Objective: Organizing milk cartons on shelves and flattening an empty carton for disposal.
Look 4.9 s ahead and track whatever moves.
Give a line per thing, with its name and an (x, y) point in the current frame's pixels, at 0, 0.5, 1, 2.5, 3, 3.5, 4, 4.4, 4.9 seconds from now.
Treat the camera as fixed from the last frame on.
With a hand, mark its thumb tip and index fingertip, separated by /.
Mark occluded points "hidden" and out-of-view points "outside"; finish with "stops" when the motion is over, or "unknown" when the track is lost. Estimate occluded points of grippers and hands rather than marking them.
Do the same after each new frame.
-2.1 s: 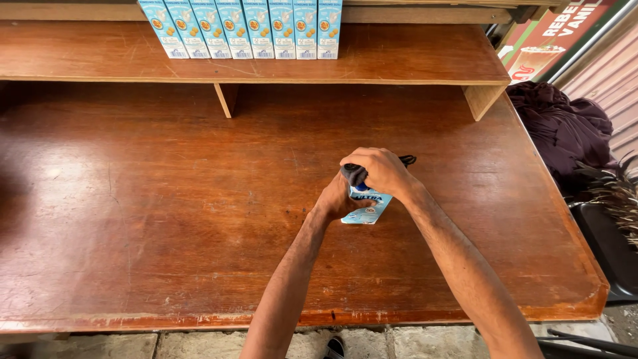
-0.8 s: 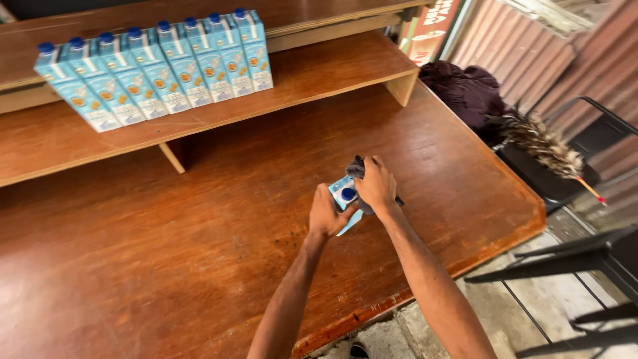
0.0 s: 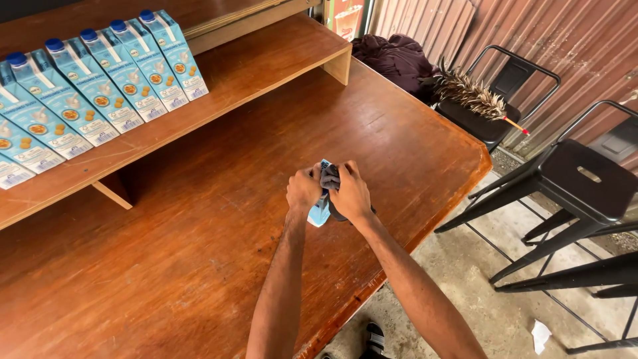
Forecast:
blue Ultra Milk carton: (320, 205) (320, 204) (318, 201) (320, 200) (320, 195) (323, 185) (324, 196) (323, 200) (323, 202)
dark gray cloth: (331, 181) (325, 158) (323, 173) (334, 184) (338, 183) (334, 200) (339, 170) (332, 182) (330, 167)
right hand: (334, 185)/(335, 173) (330, 164)/(336, 149) (330, 181)/(336, 163) (338, 189)/(340, 178) (335, 176)/(343, 170) (330, 184)/(337, 186) (341, 173)/(346, 151) (339, 189)/(337, 174) (335, 173)/(340, 151)

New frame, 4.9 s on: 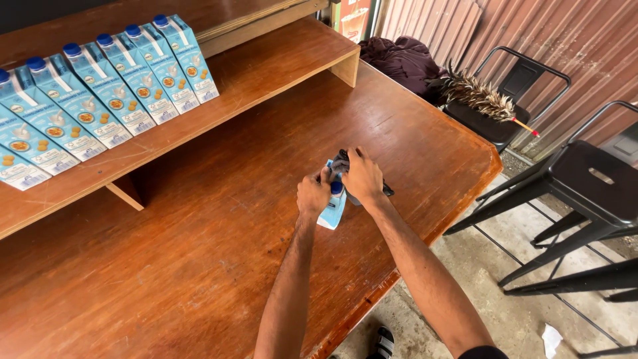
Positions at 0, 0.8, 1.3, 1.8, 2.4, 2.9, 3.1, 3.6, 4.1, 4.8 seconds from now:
blue Ultra Milk carton: (334, 202) (331, 187) (265, 213) (223, 340) outside outside outside outside outside outside
dark gray cloth: (340, 168) (349, 162) (281, 192) (205, 325) outside outside outside outside outside outside
left hand: (327, 170)/(328, 173) (354, 204)/(326, 188) (280, 214)/(249, 198) (234, 327)/(194, 340) outside outside unknown
right hand: (346, 173)/(350, 151) (343, 166)/(351, 158) (286, 193)/(263, 186) (212, 322)/(186, 349) outside outside outside outside outside outside

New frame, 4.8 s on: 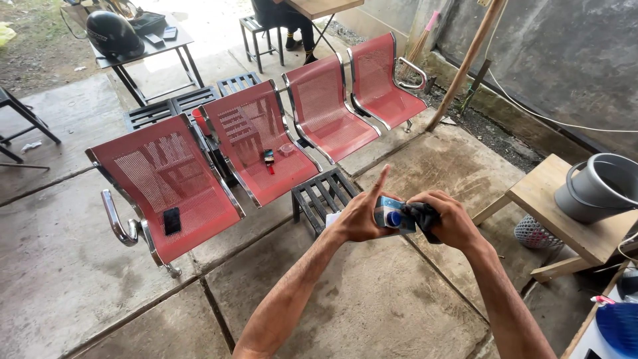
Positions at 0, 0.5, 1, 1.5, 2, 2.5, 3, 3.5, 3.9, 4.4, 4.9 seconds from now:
blue Ultra Milk carton: (389, 216) (376, 227) (373, 211) (380, 205) (381, 237) (377, 209) (378, 197) (362, 198) (363, 207) (351, 202) (362, 223)
dark gray cloth: (424, 217) (391, 219) (409, 212) (405, 204) (417, 208) (414, 216) (407, 215) (393, 212) (395, 203) (370, 214) (391, 211)
left hand: (395, 231)/(387, 166) (392, 236)/(385, 172) (383, 225)/(370, 164) (396, 213)/(376, 172) (391, 235)/(386, 179) (397, 223)/(371, 176) (397, 207)/(365, 175) (385, 205)/(348, 171) (383, 213)/(348, 174) (366, 198)/(331, 162) (376, 211)/(348, 171)
right hand: (429, 222)/(410, 203) (394, 220)/(381, 204) (403, 208)/(395, 197) (393, 193)/(399, 182) (399, 196)/(401, 186) (403, 203)/(405, 191) (403, 223)/(410, 199) (386, 206)/(386, 193) (390, 195)/(392, 185) (367, 206)/(361, 194) (385, 202)/(382, 190)

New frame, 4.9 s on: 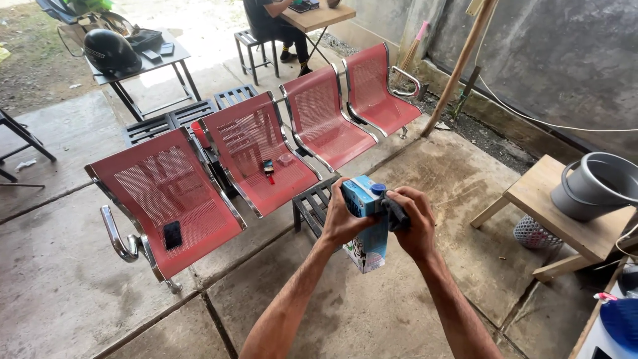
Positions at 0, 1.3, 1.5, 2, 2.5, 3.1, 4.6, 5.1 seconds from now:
blue Ultra Milk carton: (367, 227) (366, 231) (362, 231) (363, 230) (365, 236) (341, 216) (357, 215) (350, 199)
dark gray cloth: (396, 213) (395, 215) (375, 225) (389, 223) (387, 210) (356, 209) (384, 207) (380, 209)
left hand: (381, 214)/(350, 176) (380, 217)/(351, 179) (379, 215)/(351, 181) (375, 217)/(348, 178) (365, 207)/(346, 181) (349, 191)/(321, 179) (371, 202)/(331, 183) (364, 182)/(322, 168)
right hand: (389, 205)/(386, 193) (393, 208)/(389, 197) (375, 217)/(367, 206) (386, 217)/(378, 203) (380, 202)/(383, 192) (349, 210)/(355, 188) (374, 199)/(379, 184) (370, 212)/(380, 191)

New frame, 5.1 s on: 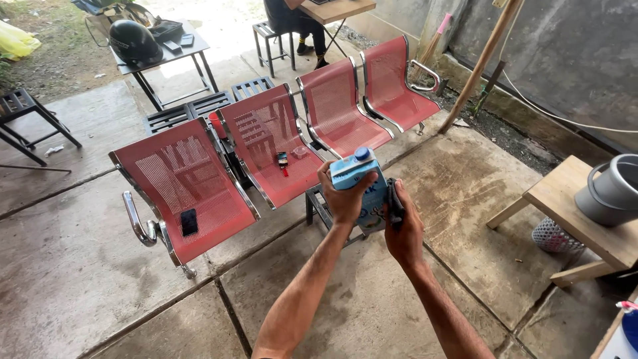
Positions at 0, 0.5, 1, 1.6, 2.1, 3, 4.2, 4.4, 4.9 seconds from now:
blue Ultra Milk carton: (365, 191) (381, 201) (374, 197) (385, 212) (370, 195) (374, 198) (398, 208) (399, 205) (416, 206)
dark gray cloth: (395, 202) (410, 196) (406, 201) (413, 189) (401, 198) (401, 197) (424, 199) (425, 201) (451, 229)
left hand: (380, 174)/(337, 160) (397, 191)/(357, 172) (385, 174)/(347, 161) (400, 198)/(368, 175) (376, 173)/(344, 159) (392, 185)/(353, 167) (416, 201)/(382, 183) (419, 196)/(382, 177) (409, 173)/(385, 172)
right hand: (385, 205)/(396, 184) (399, 193)/(409, 173) (394, 202)/(404, 180) (400, 181)/(408, 161) (391, 200)/(399, 179) (389, 195)/(398, 173) (412, 196)/(422, 175) (411, 201)/(425, 177) (437, 239)/(446, 209)

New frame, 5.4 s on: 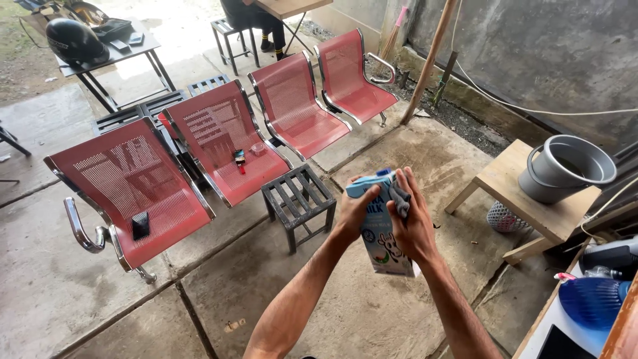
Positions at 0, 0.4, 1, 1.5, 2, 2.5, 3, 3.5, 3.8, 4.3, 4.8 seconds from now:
blue Ultra Milk carton: (382, 224) (396, 230) (409, 203) (391, 184) (410, 207) (407, 201) (390, 181) (414, 218) (408, 211) (398, 188) (406, 194)
dark gray cloth: (400, 195) (410, 194) (439, 198) (424, 213) (438, 189) (432, 190) (419, 208) (447, 183) (439, 180) (423, 199) (432, 196)
left hand: (385, 187)/(369, 178) (398, 191)/(381, 184) (425, 201)/(387, 183) (393, 180)/(371, 169) (422, 206)/(406, 197) (417, 199)/(401, 189) (397, 178)/(371, 163) (429, 221)/(409, 195) (422, 211)/(402, 185) (411, 187)/(382, 166) (422, 195)/(394, 169)
right hand: (389, 201)/(398, 171) (398, 200)/(408, 171) (417, 204)/(437, 176) (412, 219)/(423, 190) (425, 189)/(442, 167) (421, 191)/(433, 166) (406, 212)/(420, 185) (436, 181)/(453, 163) (430, 179)/(441, 161) (413, 199)/(425, 178) (421, 195)/(432, 175)

